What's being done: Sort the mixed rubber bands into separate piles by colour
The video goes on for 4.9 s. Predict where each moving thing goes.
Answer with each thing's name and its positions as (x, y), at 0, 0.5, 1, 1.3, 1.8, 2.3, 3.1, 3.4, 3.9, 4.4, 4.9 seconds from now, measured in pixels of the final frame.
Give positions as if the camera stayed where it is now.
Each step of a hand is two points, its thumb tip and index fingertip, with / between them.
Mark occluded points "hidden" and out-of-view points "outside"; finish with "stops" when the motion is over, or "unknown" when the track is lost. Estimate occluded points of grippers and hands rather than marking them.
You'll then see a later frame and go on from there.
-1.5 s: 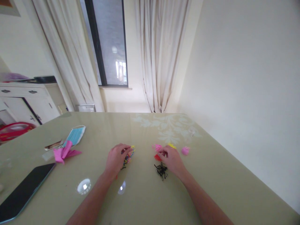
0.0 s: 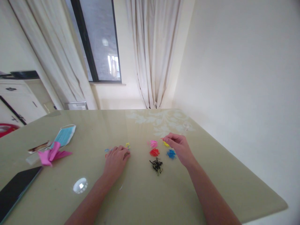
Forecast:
yellow rubber band: hidden hidden (139, 149) (142, 153) (149, 144) (168, 135) hidden hidden hidden hidden hidden
blue rubber band: hidden hidden hidden hidden hidden hidden (139, 151) (142, 154) (144, 158) (162, 142) (169, 150)
left hand: (128, 155)/(129, 155) (126, 150)/(129, 150) (137, 151)/(139, 150) (140, 153)/(141, 151) (137, 152)/(138, 150) (127, 156)/(129, 157) (138, 151)/(139, 152) (142, 154)/(142, 157) (140, 154)/(141, 156) (128, 151)/(129, 152) (127, 150)/(128, 150)
right hand: (164, 138)/(163, 142) (157, 149)/(157, 153) (145, 152)/(144, 153) (144, 155)/(145, 156) (152, 146)/(153, 150) (170, 133)/(169, 136) (145, 150)/(145, 149) (144, 153)/(144, 155) (147, 156)/(147, 158) (165, 141)/(165, 145) (172, 149)/(172, 153)

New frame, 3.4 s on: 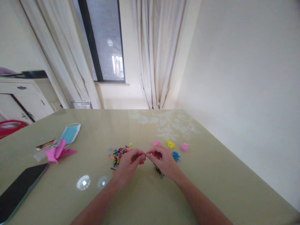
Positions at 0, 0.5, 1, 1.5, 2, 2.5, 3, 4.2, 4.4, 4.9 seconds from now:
blue rubber band: (146, 155) (147, 160) (166, 144) (173, 152) hidden hidden hidden hidden hidden hidden
yellow rubber band: hidden hidden hidden hidden hidden hidden (144, 154) (169, 138) stops
left hand: (145, 155)/(145, 158) (143, 155)/(144, 157) (131, 151)/(132, 152) (130, 150)/(131, 150) (129, 148)/(131, 148) (131, 148)/(133, 148) (143, 153)/(143, 154) (131, 152)/(133, 149) (133, 152)/(134, 152) (133, 149)/(134, 150)
right hand: (147, 154)/(147, 156) (150, 157)/(150, 159) (170, 143)/(170, 147) (176, 151)/(176, 155) (160, 146)/(165, 152) (149, 155)/(154, 160) (146, 154)/(147, 154) (172, 136)/(171, 139) stops

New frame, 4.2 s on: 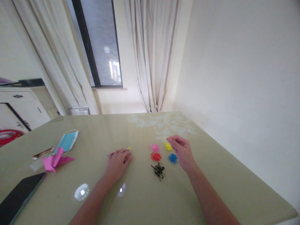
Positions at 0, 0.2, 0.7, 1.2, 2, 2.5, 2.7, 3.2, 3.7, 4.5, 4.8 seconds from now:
pink rubber band: hidden hidden hidden (133, 151) (146, 151) (157, 140) (154, 144) (148, 148) stops
yellow rubber band: hidden hidden hidden hidden hidden hidden (138, 158) (138, 158) (148, 151) (164, 140) (167, 142)
left hand: (130, 156)/(131, 153) (131, 156)/(133, 156) (131, 153)/(133, 154) (131, 151)/(133, 152) (140, 155)/(142, 156) (136, 157)/(137, 159) (136, 156)/(137, 158) (134, 156)/(136, 158) (139, 157)/(141, 159) (129, 151)/(131, 151) (129, 147)/(130, 148)
right hand: (168, 139)/(167, 141) (168, 139)/(167, 141) (169, 137)/(168, 139) (172, 142)/(171, 146) (147, 150)/(148, 153) (161, 141)/(160, 145) (158, 142)/(157, 146) (158, 144)/(155, 148) (145, 156)/(144, 155) (169, 137)/(164, 138) (168, 140)/(166, 142)

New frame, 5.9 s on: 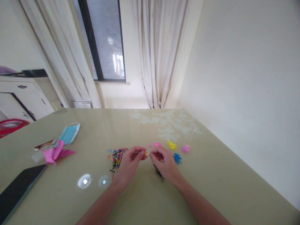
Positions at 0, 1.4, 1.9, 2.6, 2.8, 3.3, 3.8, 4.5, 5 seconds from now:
yellow rubber band: (147, 154) (170, 146) hidden hidden hidden hidden hidden hidden hidden
yellow rubber band: (145, 155) (148, 153) (160, 145) (171, 141) hidden hidden hidden hidden hidden
pink rubber band: hidden hidden hidden hidden hidden hidden (146, 150) (158, 144) hidden
pink rubber band: hidden hidden hidden hidden hidden hidden (141, 163) (141, 163) (142, 153)
left hand: (146, 151)/(146, 150) (146, 152)/(144, 151) (139, 146)/(138, 145) (131, 152)/(132, 153) (132, 152)/(132, 154) (132, 146)/(133, 147) (146, 149)/(146, 150) (138, 159)/(140, 162) (142, 151)/(142, 154)
right hand: (151, 155)/(151, 158) (168, 141)/(166, 145) (163, 145)/(161, 149) (173, 138)/(171, 140) (172, 142)/(170, 144) (163, 143)/(160, 144) (147, 151)/(147, 154) (163, 143)/(160, 147) (153, 146)/(151, 148)

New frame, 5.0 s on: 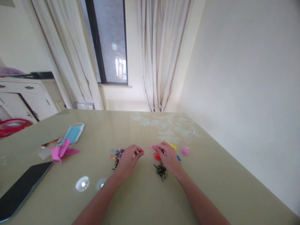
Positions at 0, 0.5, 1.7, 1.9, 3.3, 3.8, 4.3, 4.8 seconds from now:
pink rubber band: (143, 153) (146, 152) (157, 151) (159, 148) hidden hidden hidden hidden
pink rubber band: hidden hidden hidden hidden hidden (150, 148) (159, 145) (157, 146)
left hand: (143, 151)/(143, 154) (145, 151)/(144, 152) (131, 151)/(133, 149) (131, 150)/(132, 152) unknown
right hand: (154, 147)/(152, 149) (149, 152)/(150, 156) (159, 149)/(159, 153) (161, 147)/(161, 150) (158, 146)/(155, 148) (153, 147)/(152, 151) (164, 144)/(161, 147) (159, 145)/(156, 148)

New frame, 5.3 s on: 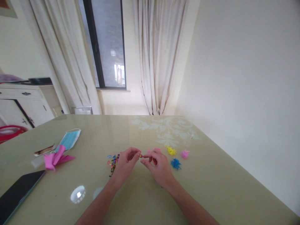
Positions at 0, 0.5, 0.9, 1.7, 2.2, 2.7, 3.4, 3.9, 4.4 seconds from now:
yellow rubber band: (141, 156) (159, 148) (168, 142) hidden hidden hidden hidden hidden hidden
blue rubber band: hidden hidden hidden (146, 158) (147, 158) (170, 146) hidden hidden hidden
black rubber band: hidden hidden hidden hidden hidden hidden (139, 151) (147, 162) (153, 159)
left hand: (141, 152)/(140, 154) (136, 156)/(138, 153) (130, 157)/(132, 159) (144, 158)/(144, 155) (146, 159)/(146, 157) (130, 156)/(131, 156) (139, 153)/(139, 152) (148, 164)/(148, 163) (144, 160)/(142, 159)
right hand: (142, 158)/(143, 158) (161, 149)/(159, 153) (172, 142)/(170, 144) (147, 157)/(148, 159) (148, 158)/(149, 160) (174, 144)/(173, 148) (167, 154)/(167, 158) (148, 161)/(148, 162) (155, 156)/(155, 158)

